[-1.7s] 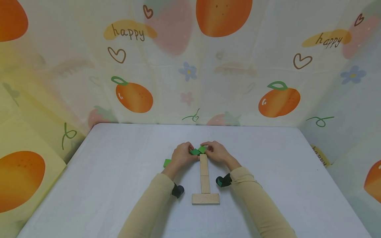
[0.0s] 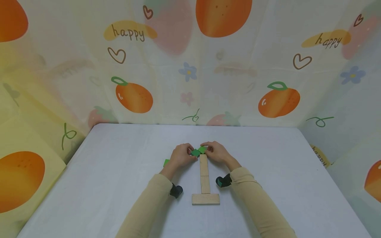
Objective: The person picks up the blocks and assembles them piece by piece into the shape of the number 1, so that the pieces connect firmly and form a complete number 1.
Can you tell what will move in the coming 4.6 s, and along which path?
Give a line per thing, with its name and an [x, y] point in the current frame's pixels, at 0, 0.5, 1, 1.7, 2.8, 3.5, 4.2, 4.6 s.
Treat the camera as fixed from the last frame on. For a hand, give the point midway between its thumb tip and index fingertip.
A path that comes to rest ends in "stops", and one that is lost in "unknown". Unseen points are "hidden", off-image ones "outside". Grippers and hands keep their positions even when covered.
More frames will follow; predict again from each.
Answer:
left hand: [192, 154] [190, 154] [185, 148] [177, 151] [164, 162] [165, 164] [167, 162] [171, 161]

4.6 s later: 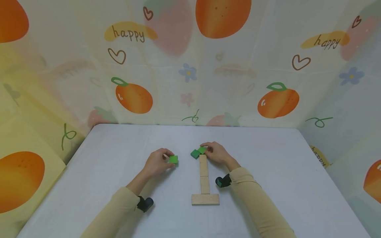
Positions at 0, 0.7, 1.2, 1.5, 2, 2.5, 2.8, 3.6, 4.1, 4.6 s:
light green cube block: [173, 160] [183, 157] [188, 157] [189, 158] stops
left hand: [171, 161] [181, 158] [185, 159] stops

